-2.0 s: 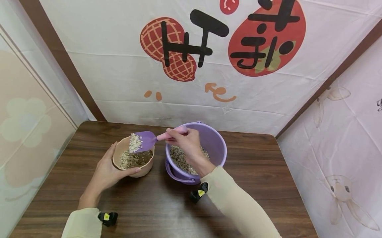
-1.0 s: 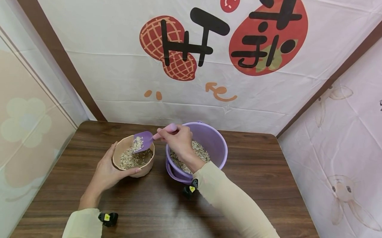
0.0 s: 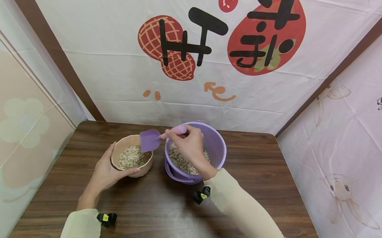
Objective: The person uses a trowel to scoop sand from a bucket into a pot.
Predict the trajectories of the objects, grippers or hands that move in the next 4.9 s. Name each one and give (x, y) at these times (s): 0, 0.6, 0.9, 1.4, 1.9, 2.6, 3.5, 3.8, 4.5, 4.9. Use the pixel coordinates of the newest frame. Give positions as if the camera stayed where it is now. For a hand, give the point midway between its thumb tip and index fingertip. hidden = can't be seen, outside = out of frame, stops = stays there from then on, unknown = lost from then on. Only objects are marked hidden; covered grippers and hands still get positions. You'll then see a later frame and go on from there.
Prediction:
purple trowel with pink handle: (161, 137) (183, 138) (196, 140) (210, 146) (213, 150) stops
right hand: (159, 132) (189, 131) (203, 134) (217, 140) (219, 144) (218, 144) (218, 144) (218, 144) (217, 144) (213, 145)

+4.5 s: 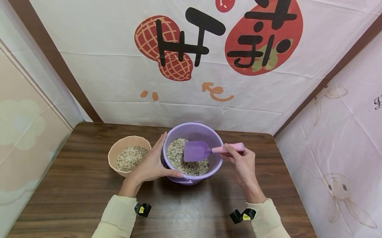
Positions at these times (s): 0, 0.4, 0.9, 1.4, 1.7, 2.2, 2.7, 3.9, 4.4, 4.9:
purple trowel with pink handle: (211, 151) (210, 153) (205, 155) (202, 154) (200, 152) (198, 149) (202, 148) (211, 151) stops
right hand: (215, 144) (211, 146) (202, 149) (199, 147) (199, 145) (200, 142) (209, 141) (218, 145) stops

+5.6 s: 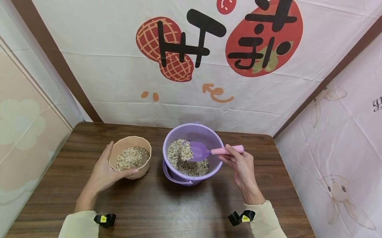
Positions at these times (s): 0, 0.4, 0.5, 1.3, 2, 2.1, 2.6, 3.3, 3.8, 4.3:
purple trowel with pink handle: (211, 152) (211, 151) (210, 151) (178, 140) (158, 138) (156, 138) (157, 137) (162, 137) (172, 138) (194, 139)
right hand: (218, 146) (217, 145) (217, 145) (184, 134) (159, 130) (157, 131) (154, 131) (159, 132) (174, 132) (199, 134)

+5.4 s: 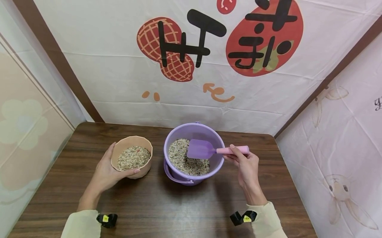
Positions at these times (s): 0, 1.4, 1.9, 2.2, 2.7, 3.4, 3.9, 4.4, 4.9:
purple trowel with pink handle: (215, 151) (215, 151) (215, 149) (214, 146) (207, 141) (201, 137) (198, 138) (197, 141) (198, 146)
left hand: (118, 154) (166, 154) (168, 153) unknown
right hand: (220, 145) (221, 146) (218, 145) (213, 141) (204, 136) (196, 132) (193, 133) (192, 135) (197, 138)

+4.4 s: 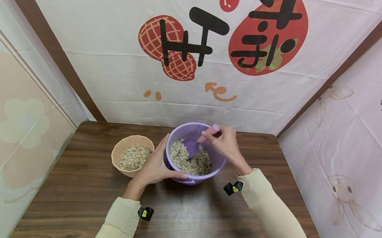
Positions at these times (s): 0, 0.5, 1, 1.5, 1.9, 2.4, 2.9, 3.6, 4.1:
purple trowel with pink handle: (199, 141) (200, 146) (201, 150) (200, 150) (202, 149) (209, 150) (208, 152) (208, 152) (201, 148)
right hand: (194, 135) (199, 138) (200, 145) (199, 145) (204, 144) (214, 147) (213, 150) (214, 149) (207, 145)

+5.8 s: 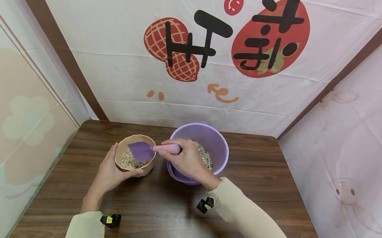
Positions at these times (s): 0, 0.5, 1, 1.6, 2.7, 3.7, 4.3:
purple trowel with pink handle: (153, 149) (180, 143) (206, 148) (212, 152) (212, 152) (210, 155) (207, 156)
left hand: (121, 155) (121, 155) (121, 155) (134, 146) (172, 151) unknown
right hand: (153, 149) (183, 141) (211, 147) (215, 150) (214, 150) (211, 154) (209, 154)

